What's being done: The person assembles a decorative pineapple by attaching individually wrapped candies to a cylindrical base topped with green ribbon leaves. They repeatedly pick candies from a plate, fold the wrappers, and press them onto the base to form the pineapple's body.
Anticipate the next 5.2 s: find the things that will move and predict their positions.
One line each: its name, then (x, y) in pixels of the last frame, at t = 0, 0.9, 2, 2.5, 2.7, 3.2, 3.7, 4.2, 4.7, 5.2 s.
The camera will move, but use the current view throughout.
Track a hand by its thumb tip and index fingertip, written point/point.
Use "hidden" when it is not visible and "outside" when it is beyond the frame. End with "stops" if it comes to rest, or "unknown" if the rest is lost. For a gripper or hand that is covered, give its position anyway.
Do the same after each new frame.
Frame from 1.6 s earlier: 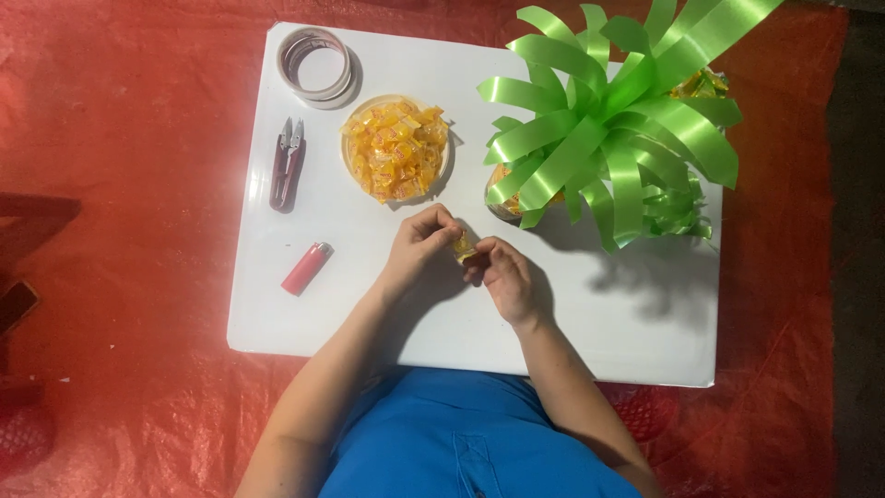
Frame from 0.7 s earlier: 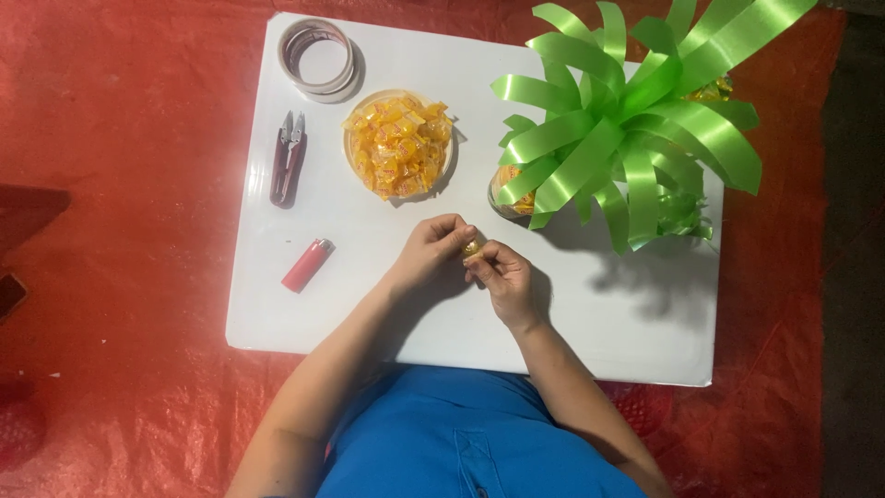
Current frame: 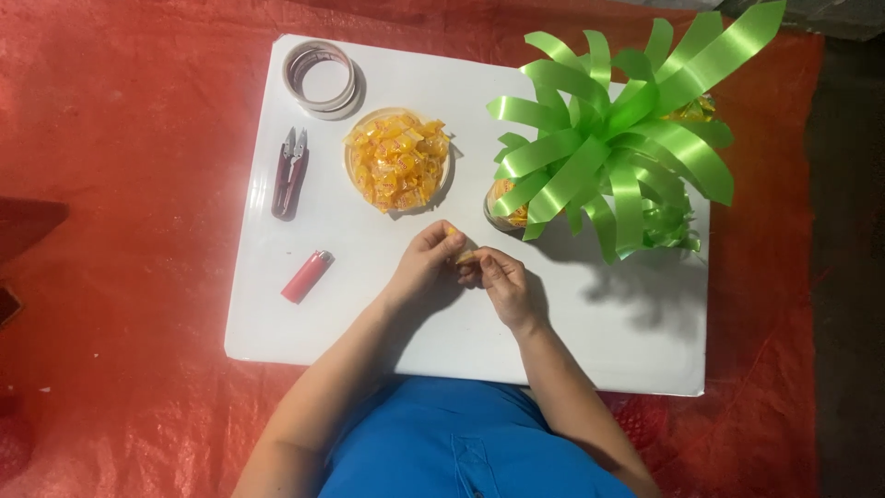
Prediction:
candy pineapple with green ribbon leaves: (570, 163) (570, 163) (560, 160) (525, 159) (525, 159) (526, 162) (528, 165) stops
yellow wrapped candy: (463, 255) (464, 240) (447, 214) (484, 211) (499, 203) (504, 206) stops
left hand: (477, 234)/(472, 247) (477, 253)/(474, 254) (447, 225)/(444, 201) (479, 219)/(476, 201) (492, 214)/(489, 196) (497, 213)/(495, 197) (502, 216)/(498, 198) (502, 220)/(496, 199) (498, 218)/(487, 206) (498, 218)/(485, 209)
right hand: (480, 251)/(464, 270) (466, 261)/(469, 267) (506, 222)/(579, 176) (510, 238)/(520, 183) (513, 233)/(515, 187) (519, 216)/(516, 184) (513, 221)/(520, 181) (510, 229)/(521, 188) stops

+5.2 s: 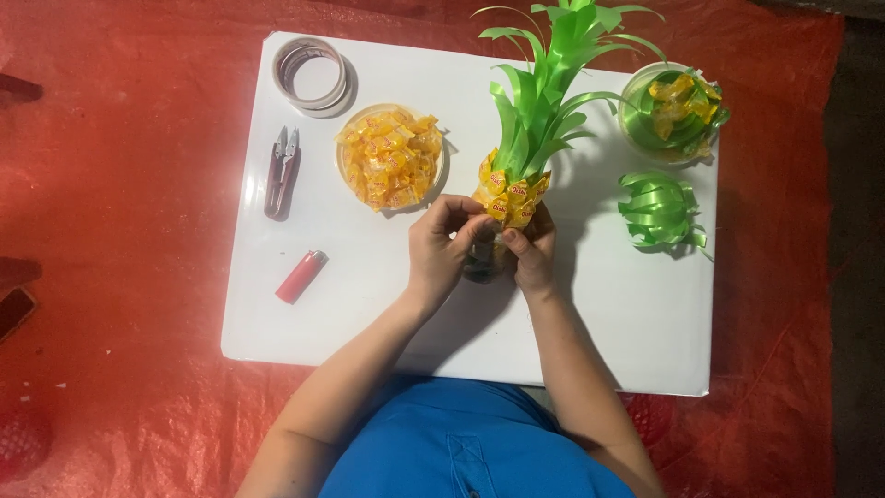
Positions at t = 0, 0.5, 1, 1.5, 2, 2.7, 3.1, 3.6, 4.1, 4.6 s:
left hand: (490, 218)/(476, 208) (490, 218)/(473, 211) (483, 217)/(478, 212) (482, 217)/(480, 200) (465, 217)/(467, 200) (496, 214)/(493, 197) (495, 212)/(491, 191) (502, 216)/(492, 198) (476, 207)/(475, 196) (496, 231)/(478, 188)

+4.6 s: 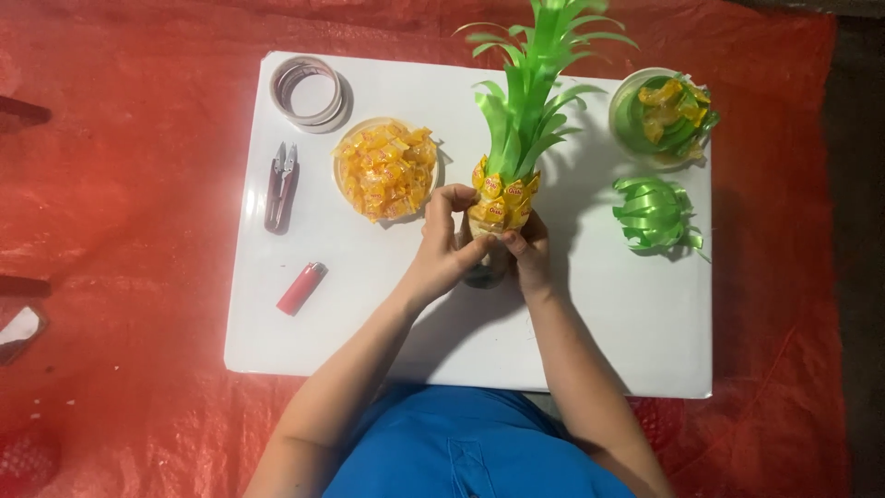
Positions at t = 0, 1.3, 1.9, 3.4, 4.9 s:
candy pineapple with green ribbon leaves: (509, 169) (515, 166) (513, 167) (494, 170) (483, 191)
left hand: (490, 238)/(471, 196) (482, 233)/(463, 179) (483, 216)/(463, 176) (480, 228)/(453, 188) (516, 232)/(420, 125)
right hand: (502, 229)/(503, 191) (500, 236)/(513, 184) (499, 236)/(511, 183) (473, 243)/(542, 190) (466, 276)/(518, 184)

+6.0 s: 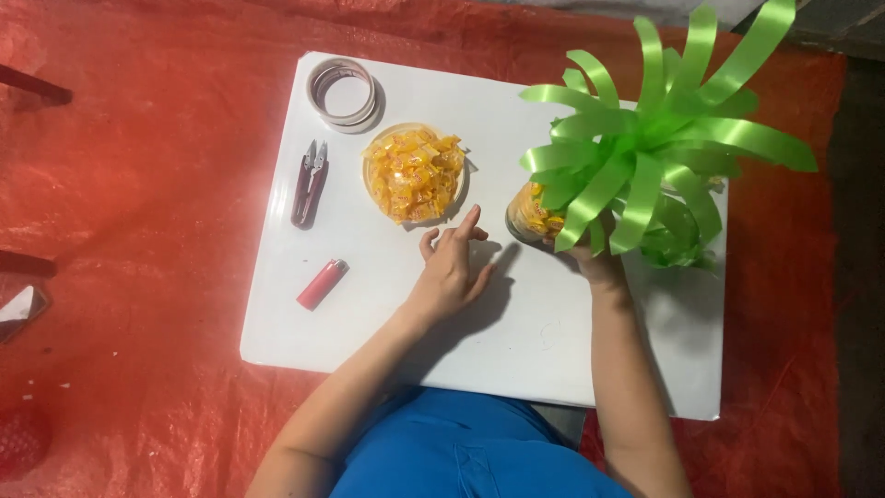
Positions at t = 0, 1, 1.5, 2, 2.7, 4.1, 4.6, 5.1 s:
yellow wrapped candy: hidden hidden hidden hidden (442, 211) (457, 231) (438, 231) (437, 235)
left hand: (490, 266)/(471, 209) (419, 161)/(415, 130) (426, 164)/(426, 153) (406, 144)/(405, 137) (432, 194)/(430, 185) (440, 203)/(440, 185) (418, 204)/(426, 189) (442, 223)/(433, 184)
right hand: (544, 241)/(563, 209) (540, 238)/(574, 190) (555, 227)/(607, 198) (579, 262)/(558, 281) (443, 218)/(442, 219) (463, 227)/(467, 232) (474, 212)/(480, 193) (450, 220)/(488, 190)

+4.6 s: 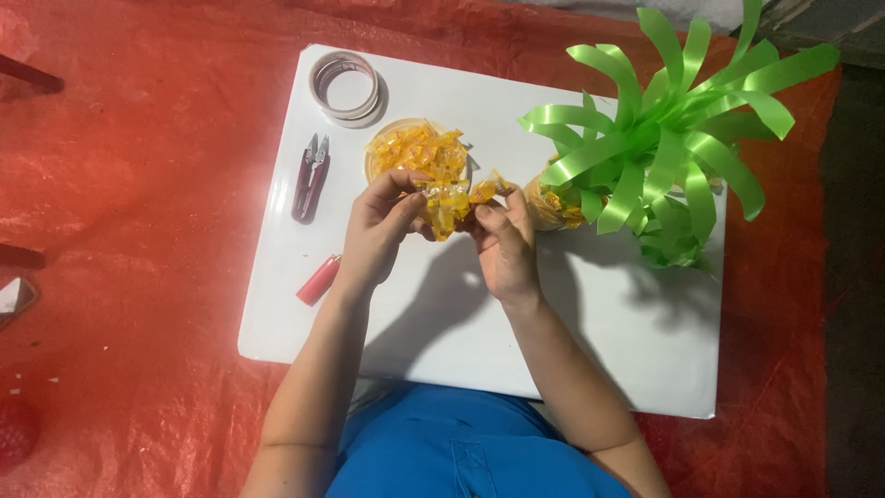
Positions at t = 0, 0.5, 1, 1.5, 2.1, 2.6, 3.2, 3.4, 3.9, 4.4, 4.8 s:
yellow wrapped candy: (487, 190) (490, 193) (473, 225) (472, 197) (470, 158) (464, 172) (484, 186) (490, 191) (479, 191) stops
yellow wrapped candy: (441, 225) (440, 229) (448, 247) (419, 201) (428, 202) (427, 208) (453, 224) (456, 220) (447, 208) (451, 209) (444, 212)
yellow wrapped candy: (441, 203) (441, 200) (378, 168) (375, 179) (404, 185) hidden hidden hidden hidden hidden hidden
left hand: (421, 198)/(429, 183) (445, 217)/(436, 178) (381, 184)/(380, 145) (388, 194)/(369, 160) (420, 201)/(405, 174) (410, 207)/(415, 178) (365, 163)/(383, 135) (388, 164)/(409, 142) (393, 174)/(407, 153) (397, 173)/(408, 171) (431, 207)/(429, 212)
right hand: (478, 207)/(484, 188) (453, 215)/(491, 184) (448, 263)/(477, 224) (420, 188)/(449, 138) (439, 194)/(472, 162) (433, 192)/(457, 172) (460, 218)/(485, 195) (466, 214)/(493, 200) (458, 209)/(480, 199) (452, 212)/(481, 197) (446, 216)/(482, 197)

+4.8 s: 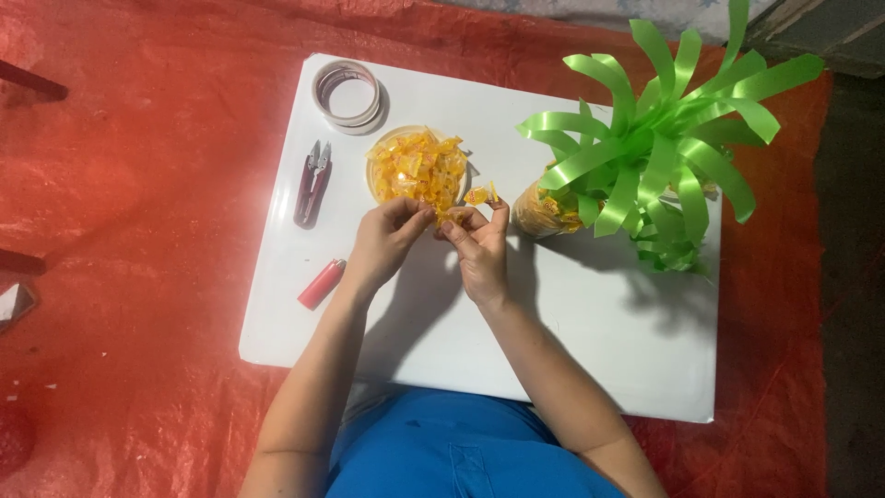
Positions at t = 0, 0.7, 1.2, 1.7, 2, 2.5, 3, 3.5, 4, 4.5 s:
yellow wrapped candy: (478, 195) (480, 200) (491, 206) (488, 227) (483, 223) (459, 242) (472, 242) (472, 230) (473, 232) (469, 244)
yellow wrapped candy: (444, 217) (444, 219) (443, 235) (441, 235) (424, 212) (389, 166) hidden hidden hidden hidden
left hand: (431, 212)/(430, 218) (437, 217)/(439, 216) (430, 227)/(433, 230) (417, 181)/(419, 178) (448, 241)/(440, 231) (387, 174)/(388, 165) (403, 181)/(405, 158) (458, 236)/(463, 226) (470, 246)/(467, 229) (468, 256)/(470, 230)
right hand: (446, 222)/(481, 203) (447, 226)/(483, 210) (453, 229)/(497, 206) (472, 252)/(493, 232) (467, 257)/(486, 229) (480, 256)/(468, 242) (484, 247)/(475, 238) (469, 245)/(478, 230) (477, 244)/(502, 210) (487, 243)/(478, 242)

